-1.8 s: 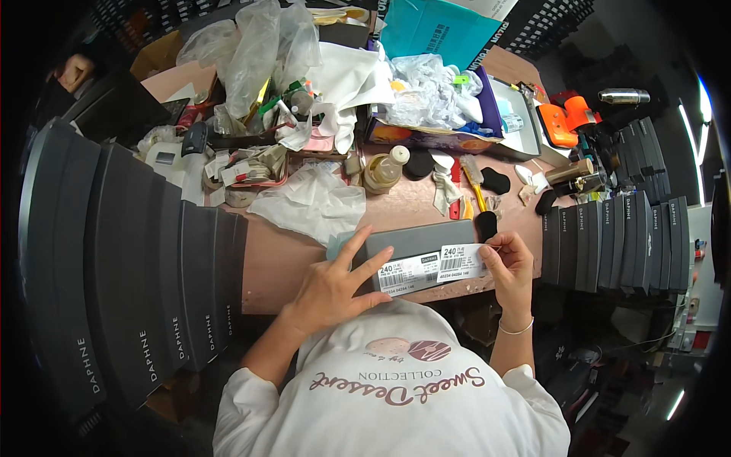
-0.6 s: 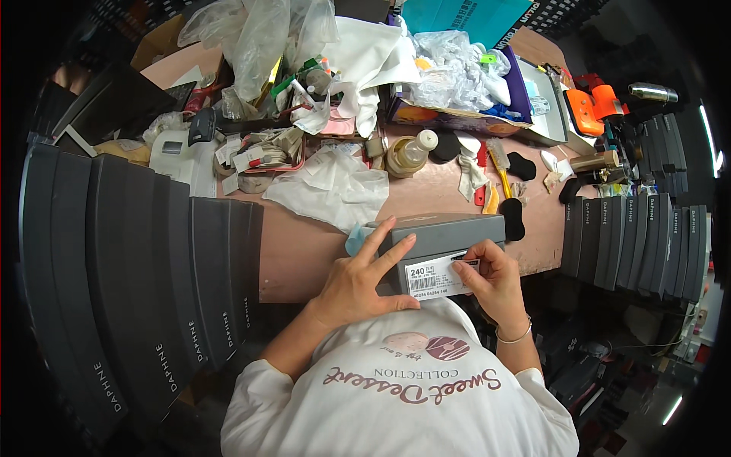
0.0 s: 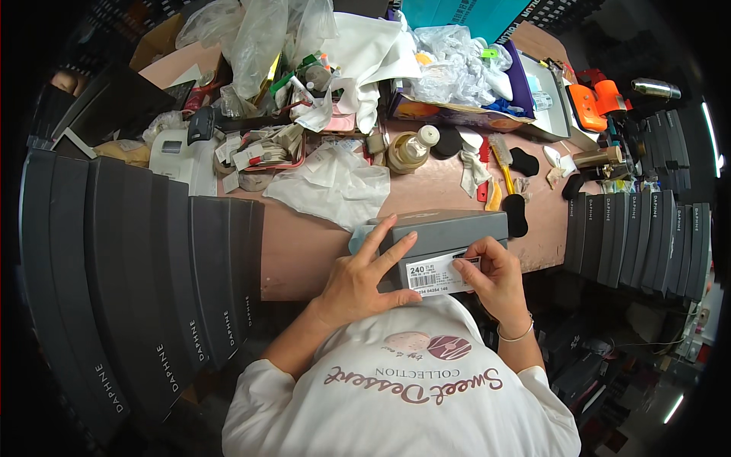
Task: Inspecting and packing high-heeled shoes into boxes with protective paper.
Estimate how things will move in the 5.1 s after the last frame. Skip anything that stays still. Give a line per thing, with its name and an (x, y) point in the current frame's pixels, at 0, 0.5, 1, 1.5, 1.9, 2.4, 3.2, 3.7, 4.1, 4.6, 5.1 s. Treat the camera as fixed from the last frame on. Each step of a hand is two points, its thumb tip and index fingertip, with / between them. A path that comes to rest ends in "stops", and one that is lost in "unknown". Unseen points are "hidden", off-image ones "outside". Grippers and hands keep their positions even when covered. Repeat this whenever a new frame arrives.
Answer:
grey shoe box base: (448, 270) (449, 270) (450, 270) (448, 270) (452, 265) (452, 265) (370, 230) (453, 318) (446, 237) stops
grey shoe box lid: (445, 231) (445, 229) (446, 230) (445, 231) (437, 221) (437, 221) (357, 186) (443, 260) (439, 226) (447, 229) (443, 222)
white barcode label: (439, 274) (440, 274) (440, 275) (434, 277) (445, 271) (445, 271) (343, 239) (435, 328) hidden hidden hidden
light blue backing sheet: (360, 236) (360, 235) (362, 235) (368, 233) (372, 307) (500, 293) hidden hidden hidden hidden hidden
left hand: (418, 301)/(412, 237) (419, 302)/(411, 238) (414, 291)/(413, 236) (410, 289)/(412, 236) (397, 310)/(375, 255) (542, 321)/(558, 290) (332, 215)/(323, 199) (428, 292)/(407, 259) (379, 163)/(368, 167) (404, 156)/(395, 158) (399, 239)/(399, 245)
right hand: (456, 263)/(468, 261) (458, 265)/(469, 263) (454, 265)/(467, 261) (446, 269)/(464, 253) (486, 304)/(491, 279) (521, 312)/(517, 315) (508, 279)/(496, 271) (509, 278)/(488, 259) (467, 260)/(478, 237) (468, 262)/(472, 248) (486, 249)/(477, 240)

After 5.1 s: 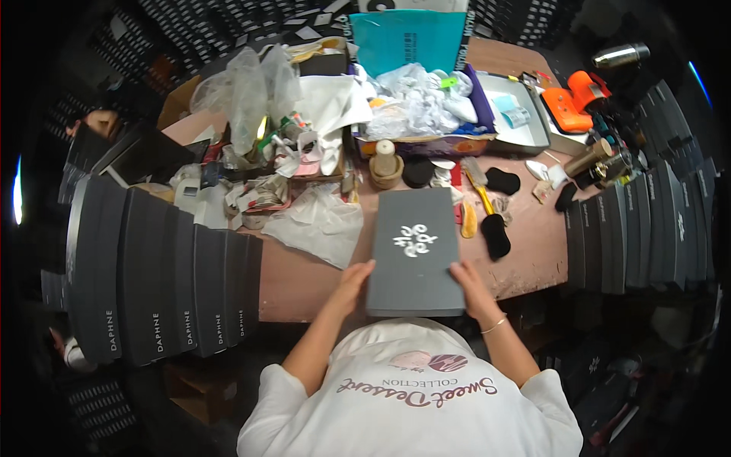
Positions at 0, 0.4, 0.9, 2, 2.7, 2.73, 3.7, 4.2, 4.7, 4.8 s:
grey shoe box base: (416, 260) (309, 257) stops
grey shoe box lid: (416, 249) (351, 264) (313, 262) stops
pink shoe strap: hidden hidden hidden (348, 200) (348, 198) (347, 198) (335, 268) stops
left hand: (370, 266)/(375, 273) (294, 230)/(292, 223) (370, 185)/(369, 179) (364, 176)/(361, 174) (364, 174)/(364, 174) (364, 175)/(363, 176) (334, 276)/(338, 271) (337, 278)/(335, 281) stops
right hand: (449, 267)/(447, 262) (370, 322)/(365, 305) (412, 280)/(407, 266) (411, 280)/(407, 265) (413, 279)/(409, 264) (413, 279)/(408, 264) (244, 214)/(236, 202) (250, 207)/(245, 205) (274, 196)/(269, 195) (280, 192)/(276, 191)

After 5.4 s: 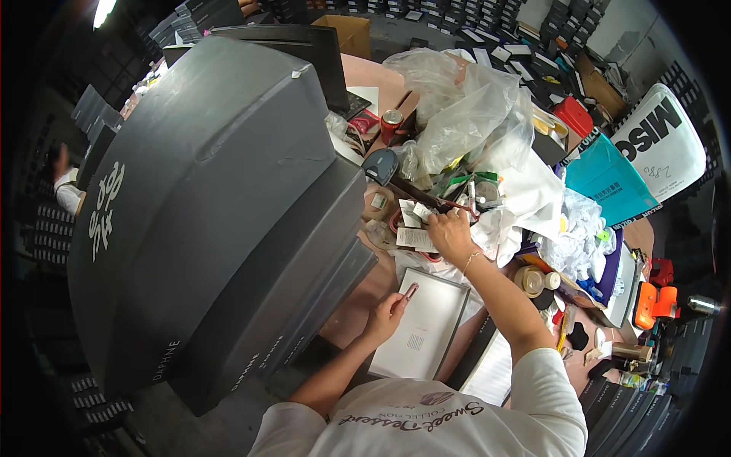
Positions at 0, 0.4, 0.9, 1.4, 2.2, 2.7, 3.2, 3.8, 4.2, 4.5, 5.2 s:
grey shoe box base: (484, 366) (484, 366) (484, 366) (484, 366) (484, 366) (497, 361) (499, 362) (517, 375) stops
grey shoe box lid: (419, 326) (419, 326) (419, 326) (419, 326) (419, 326) (429, 330) (448, 350) stops
white high-heeled shoe: hidden hidden hidden hidden hidden hidden hidden (513, 333) (499, 347) (512, 360) (492, 370)
striped translucent protective paper: (491, 370) (491, 370) (491, 370) (491, 370) (491, 370) (491, 370) (508, 360) (477, 339) (483, 347) (506, 363) (518, 369)
pink shoe strap: (410, 292) (406, 269) (399, 247) (371, 194) (375, 197) (375, 197) hidden hidden hidden hidden hidden
left hand: (405, 302)/(403, 300) (402, 281)/(400, 280) (401, 250)/(402, 248) (375, 199)/(373, 194) (416, 271)/(408, 253) (417, 364)/(420, 355) (476, 421)/(481, 413) (485, 350)/(492, 331) (487, 336)/(491, 324) (493, 338)/(501, 327) (471, 352)/(482, 346)
right hand: (429, 232)/(435, 223) (410, 248)/(401, 208) (434, 216)/(433, 211) (434, 224)/(429, 217) (428, 222)/(432, 202) (518, 368)/(530, 359) (495, 389)/(500, 382) (494, 386)/(497, 385) (497, 416)/(497, 407) (518, 385)/(539, 359) (492, 388)/(504, 376)

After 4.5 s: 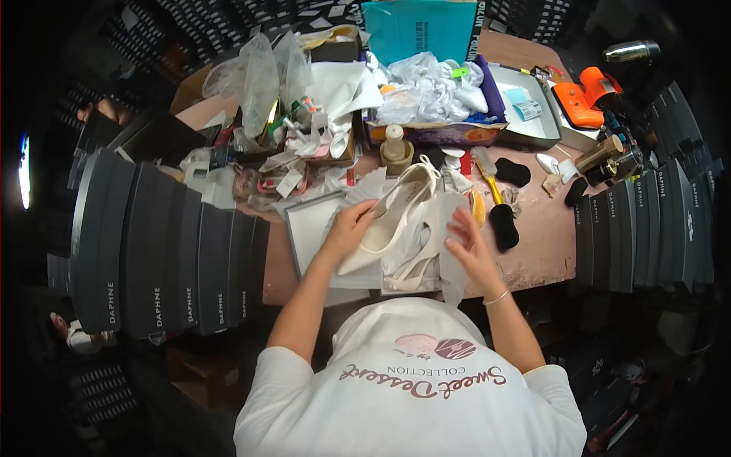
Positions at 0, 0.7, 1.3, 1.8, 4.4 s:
white high-heeled shoe: (386, 219) (329, 230) (329, 230) (329, 230) (372, 250)
white high-heeled shoe: (416, 258) (416, 258) (446, 239) (463, 226) (468, 236)
left hand: (373, 216)/(377, 203) (368, 241)/(379, 232) (377, 208)/(386, 201) (382, 222)/(384, 204) (377, 275)/(351, 249)
right hand: (439, 245)/(449, 209) (439, 269)/(442, 252) (447, 266)/(454, 267) (467, 241)/(470, 234) (374, 243)/(383, 217)

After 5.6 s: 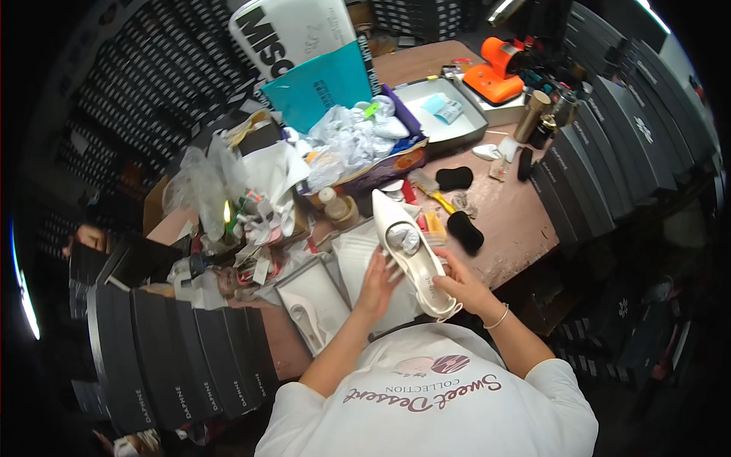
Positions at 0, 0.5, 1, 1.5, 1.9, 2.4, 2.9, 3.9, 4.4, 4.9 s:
white high-heeled shoe: (306, 320) (306, 320) (313, 319) (316, 321) (323, 313) (392, 304) (428, 319) (417, 324) (406, 329) (371, 330)
white high-heeled shoe: (411, 251) (373, 296) (377, 283) (380, 276) (373, 273) stops
yellow rubber eraser: (435, 225) (435, 225) (435, 225) (435, 225) (435, 225) (435, 225) (427, 214) (442, 286) (398, 231) hidden
small white cleaning cloth: (402, 210) (402, 210) (402, 210) (402, 210) (402, 210) (402, 210) (402, 210) (402, 210) (402, 210) (430, 266)
left hand: (376, 255)/(390, 248) (371, 294)/(374, 287) (327, 293)/(297, 288) (339, 323)/(323, 321) (346, 354)/(323, 324) (413, 346)/(378, 304) (437, 303)/(421, 285) (423, 317)/(406, 295) (404, 319)/(383, 297) (340, 305)/(354, 267)
right hand: (435, 281)/(430, 253) (369, 280)/(361, 255) (363, 272)/(346, 240) (397, 316)/(392, 291) (338, 313)/(343, 259) (393, 259)/(380, 260) (424, 218)/(429, 208) (457, 294)/(443, 286) (407, 238)/(404, 234) (422, 260)/(417, 262)

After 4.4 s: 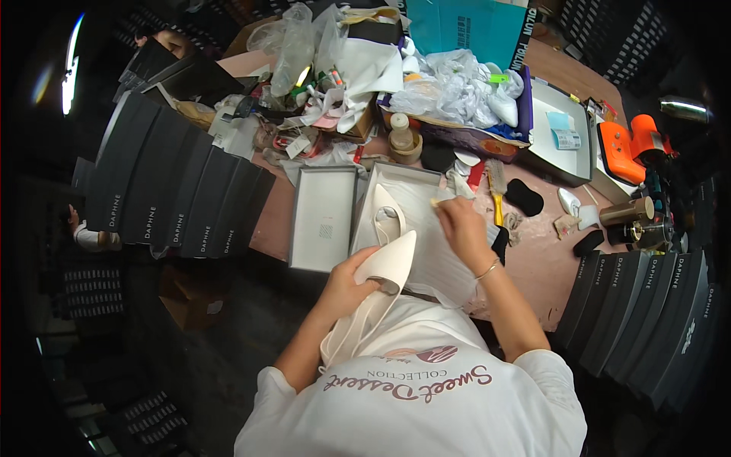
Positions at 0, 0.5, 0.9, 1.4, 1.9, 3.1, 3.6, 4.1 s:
white high-heeled shoe: (371, 291) (339, 271) (379, 284) (366, 288) (363, 299) (355, 267) (352, 253) (356, 263)
small white cleaning cloth: (460, 185) (442, 252) (392, 198) (407, 251) (372, 251) (429, 149) (417, 132) (482, 172)
clear bottle with white cap: (402, 135) (402, 135) (402, 135) (402, 135) (402, 135) (402, 135) (396, 138) (443, 138)
left hand: (378, 282)/(377, 249) (332, 229)/(371, 206) (384, 252)/(409, 248) (350, 235)/(379, 231) (342, 248)/(366, 235) (337, 227)/(362, 222) (340, 214)/(367, 206) (341, 222)/(364, 211)
right hand: (438, 217)/(439, 211) (436, 246)/(430, 243) (397, 194)/(391, 191) (397, 255)/(400, 252) (367, 265)/(372, 262) (419, 148)/(416, 133) (403, 138)/(397, 117) (483, 150)/(483, 147)

